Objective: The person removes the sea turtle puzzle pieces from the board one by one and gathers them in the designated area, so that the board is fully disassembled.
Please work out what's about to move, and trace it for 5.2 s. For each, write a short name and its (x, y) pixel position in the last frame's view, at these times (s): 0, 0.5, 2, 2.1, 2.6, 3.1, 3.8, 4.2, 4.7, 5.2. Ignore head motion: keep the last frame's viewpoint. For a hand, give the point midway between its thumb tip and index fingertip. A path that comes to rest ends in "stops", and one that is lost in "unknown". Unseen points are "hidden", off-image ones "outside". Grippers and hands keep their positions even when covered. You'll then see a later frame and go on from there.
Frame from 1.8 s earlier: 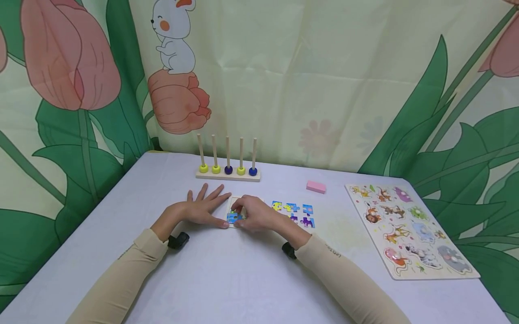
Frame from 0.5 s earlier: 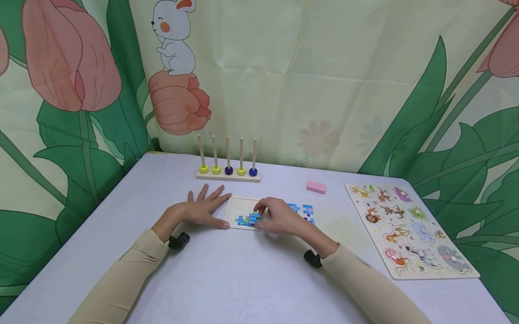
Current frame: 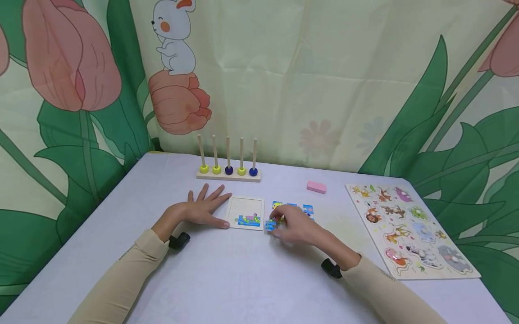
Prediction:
blue corner puzzle piece: (271, 225) (275, 233) (275, 234) (275, 234) hidden hidden (276, 236) stops
right hand: (274, 228) (281, 235) (280, 236) (280, 236) (270, 229) (251, 220) (247, 220) stops

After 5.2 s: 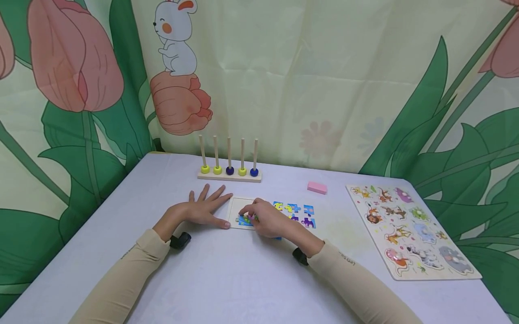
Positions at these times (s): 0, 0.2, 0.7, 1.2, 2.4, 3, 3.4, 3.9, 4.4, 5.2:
blue and green edge puzzle piece: (244, 221) (244, 220) (245, 220) (247, 220) (291, 235) stops
right hand: (246, 219) (246, 221) (244, 223) (249, 222) (295, 239) (294, 240) (294, 240) (294, 236) (274, 227) (258, 224)

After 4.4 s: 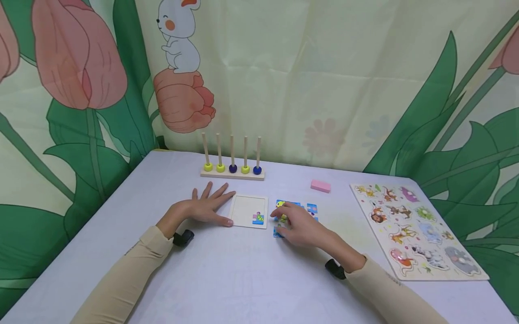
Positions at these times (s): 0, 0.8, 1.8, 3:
right hand: (277, 225) (260, 223) (260, 221) unknown

